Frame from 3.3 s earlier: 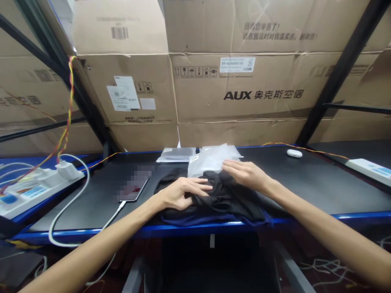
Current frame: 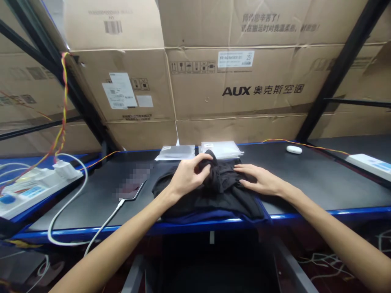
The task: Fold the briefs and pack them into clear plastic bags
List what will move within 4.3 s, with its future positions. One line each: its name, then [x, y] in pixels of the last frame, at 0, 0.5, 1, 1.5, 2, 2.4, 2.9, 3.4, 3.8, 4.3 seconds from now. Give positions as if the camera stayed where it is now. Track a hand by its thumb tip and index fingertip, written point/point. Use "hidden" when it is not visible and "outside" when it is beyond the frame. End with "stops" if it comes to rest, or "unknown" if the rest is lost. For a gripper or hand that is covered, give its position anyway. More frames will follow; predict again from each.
black briefs: [219, 174] [214, 175] [214, 173] [205, 176] [206, 176] [208, 179] [208, 187] [210, 185] [211, 179] [212, 182]
left hand: [210, 167]/[213, 160] [194, 175]/[195, 169] [198, 165]/[198, 164] [159, 180]/[163, 180] [181, 178]/[184, 173] [176, 177]/[180, 177] [175, 209]/[177, 211] [190, 176]/[193, 171] [193, 152]/[197, 152] [194, 160]/[196, 157]
right hand: [241, 182]/[233, 170] [243, 182]/[234, 171] [243, 182]/[234, 171] [244, 182]/[234, 170] [241, 182]/[235, 178] [253, 181]/[249, 182] [254, 201]/[247, 203] [242, 170]/[238, 169] [243, 154]/[246, 156] [239, 157]/[240, 155]

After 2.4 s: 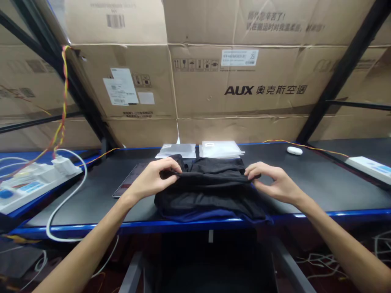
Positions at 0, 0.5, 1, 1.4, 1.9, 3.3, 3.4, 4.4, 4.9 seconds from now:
black briefs: [211, 177] [210, 185] [211, 184] [213, 178] [213, 181] [212, 186] stops
clear plastic bag: [177, 150] [177, 150] [177, 150] [177, 150] [177, 150] [178, 150] [181, 150] [211, 164] [209, 166]
black briefs: [179, 149] [179, 149] [179, 149] hidden hidden [185, 149] [186, 150] [213, 163] [210, 165]
left hand: [177, 176]/[180, 175] [175, 208]/[177, 210] [191, 175]/[193, 170] [194, 151]/[198, 151] [194, 159]/[197, 156] [181, 159]/[189, 152] [174, 158]/[185, 150] [204, 176]/[214, 168] [182, 176]/[193, 172]
right hand: [254, 181]/[250, 182] [254, 201]/[248, 203] [242, 170]/[238, 169] [244, 154]/[247, 156] [239, 157]/[241, 155] [223, 182]/[215, 168] [223, 182]/[216, 168] [230, 177]/[224, 176] [232, 167]/[224, 162]

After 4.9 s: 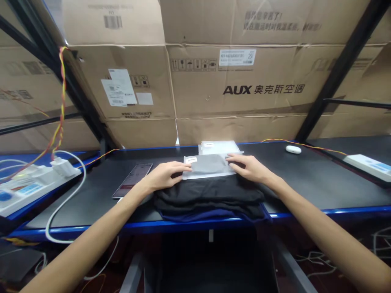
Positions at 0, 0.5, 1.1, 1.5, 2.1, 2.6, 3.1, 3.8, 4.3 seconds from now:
clear plastic bag: [208, 166] [203, 166] [206, 164] [200, 163] [200, 162] [200, 161] [205, 162] [206, 162] [213, 152]
black briefs: [210, 164] [206, 165] [208, 161] [202, 162] [202, 163] [202, 162] [206, 166] [208, 186] [206, 186]
left hand: [181, 176]/[192, 172] [184, 176]/[185, 178] [185, 175]/[187, 176] [178, 169]/[183, 173] [170, 164]/[176, 167] [195, 176]/[206, 173] [202, 169]/[208, 164] [187, 191]/[202, 191] [185, 194]/[201, 192]
right hand: [231, 166]/[224, 161] [224, 176]/[216, 169] [191, 178]/[191, 179] [210, 172]/[209, 174] unknown

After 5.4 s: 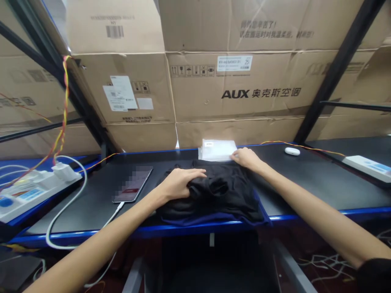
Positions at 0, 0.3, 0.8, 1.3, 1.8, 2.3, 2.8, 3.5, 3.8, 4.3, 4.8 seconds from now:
black briefs: [209, 185] [214, 177] [217, 178] [223, 174] [236, 175] [233, 175] [214, 177] [215, 176] [205, 176] [206, 175] [210, 177]
left hand: [190, 188]/[206, 178] [207, 175]/[210, 165] [196, 188]/[216, 175] [209, 183]/[215, 177] [237, 190]/[235, 183] [230, 175]/[232, 168] [192, 185]/[192, 184] [199, 169]/[197, 171] [165, 176]/[163, 178] [176, 167]/[179, 166] [179, 175]/[180, 176]
right hand: [231, 156]/[233, 156] [236, 153]/[235, 151] [241, 183]/[233, 173] [241, 183]/[233, 173] [248, 170]/[240, 166] [242, 180]/[234, 167] [243, 180]/[234, 173] [243, 180]/[234, 173] [243, 180]/[234, 173] [243, 179]/[235, 174] [247, 177]/[243, 177]

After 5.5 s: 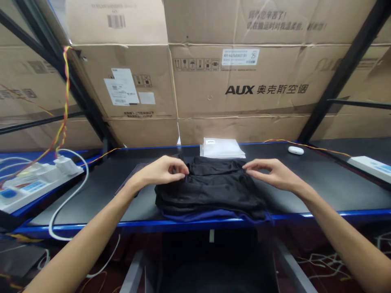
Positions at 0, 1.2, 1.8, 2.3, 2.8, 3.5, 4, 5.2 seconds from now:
left hand: [184, 176]/[187, 176] [196, 160]/[197, 159] [203, 185]/[207, 167] unknown
right hand: [248, 172]/[243, 171] [237, 157]/[240, 158] [216, 184]/[209, 167] stops

